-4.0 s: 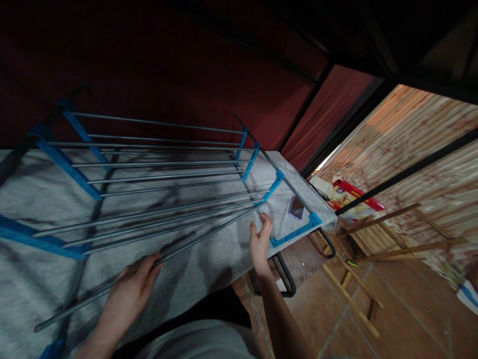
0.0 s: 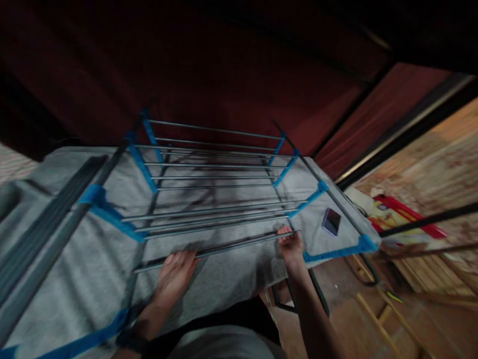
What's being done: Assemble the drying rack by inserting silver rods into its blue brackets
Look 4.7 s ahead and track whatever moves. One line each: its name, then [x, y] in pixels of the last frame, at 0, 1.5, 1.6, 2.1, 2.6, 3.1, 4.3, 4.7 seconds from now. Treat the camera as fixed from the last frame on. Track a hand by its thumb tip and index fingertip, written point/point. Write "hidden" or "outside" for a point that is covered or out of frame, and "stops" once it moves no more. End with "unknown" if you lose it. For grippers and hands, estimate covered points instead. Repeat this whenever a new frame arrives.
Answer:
silver metal rod: [220, 248] [232, 240] [230, 241] [230, 243] [227, 243] [223, 241] [222, 246] [228, 242]
right hand: [295, 229]/[292, 231] [305, 214]/[306, 215] [305, 214]/[306, 215] [306, 215]/[304, 217] [305, 218]/[307, 218] [305, 215]/[304, 215] [308, 218]/[308, 222] [312, 218]/[312, 223]

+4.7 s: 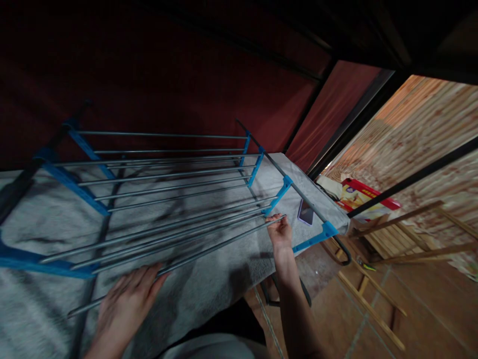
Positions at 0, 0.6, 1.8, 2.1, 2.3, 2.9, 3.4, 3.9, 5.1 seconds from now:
silver metal rod: [196, 257] [210, 245] [178, 204] [264, 184] [244, 216] [218, 246] [210, 247] [205, 248] [203, 253]
left hand: [160, 280]/[162, 269] [151, 269]/[167, 256] [213, 236]/[212, 210] [237, 235]/[241, 205] [232, 239]/[240, 214] [217, 249]/[229, 233] [197, 255]/[197, 249] [183, 261]/[179, 260] [160, 282]/[172, 275]

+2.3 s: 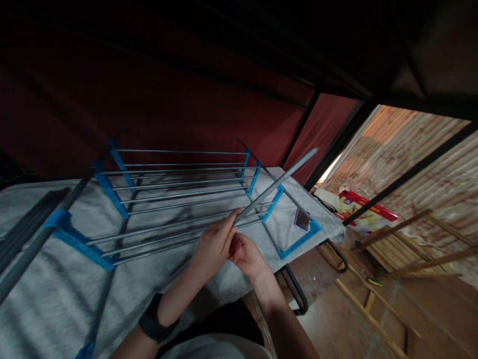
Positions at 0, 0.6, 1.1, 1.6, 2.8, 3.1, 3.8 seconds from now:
silver metal rod: [243, 214] [220, 242] [214, 244] [209, 245] [207, 250] [203, 251] [202, 254]
left hand: [233, 229]/[239, 210] [219, 246]/[230, 233] [202, 252]/[202, 249] [190, 256]/[186, 257] [169, 276]/[178, 272] [166, 277]/[179, 272] [157, 288]/[175, 278]
right hand: [232, 237]/[231, 237] [265, 219]/[266, 217] [271, 215]/[271, 215] [274, 212]/[275, 213] [279, 213]/[279, 217] stops

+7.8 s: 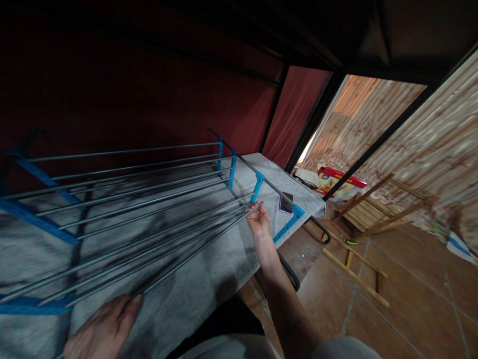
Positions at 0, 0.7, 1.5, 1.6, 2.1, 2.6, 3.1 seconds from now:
silver metal rod: [187, 259] [191, 259] [192, 249] [202, 235] [169, 171] [183, 256] [187, 267]
left hand: [133, 306]/[134, 298] [135, 313]/[147, 300] unknown
right hand: [261, 203]/[261, 204] [262, 203]/[264, 201] [223, 219]/[220, 216] [204, 230]/[201, 227] [199, 224]/[195, 218] [209, 252]/[198, 254] [199, 265]/[190, 269]

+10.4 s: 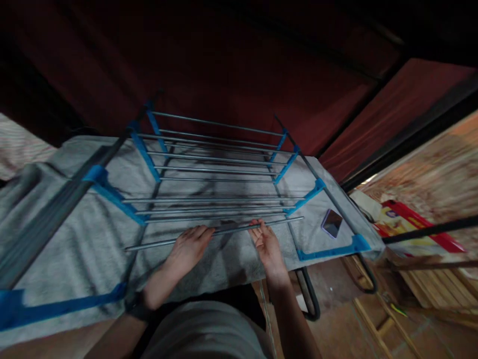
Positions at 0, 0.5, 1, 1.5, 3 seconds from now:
silver metal rod: [220, 231] [227, 231] [283, 206] [222, 192] [204, 234]
left hand: [207, 238]/[214, 233] [213, 240]/[220, 234] [217, 240]/[220, 226] [206, 246]/[217, 235] [198, 242]/[200, 234]
right hand: [261, 223]/[261, 224] [248, 233]/[249, 228] [263, 217]/[262, 209] [244, 219]/[242, 210] [250, 225]/[245, 220]

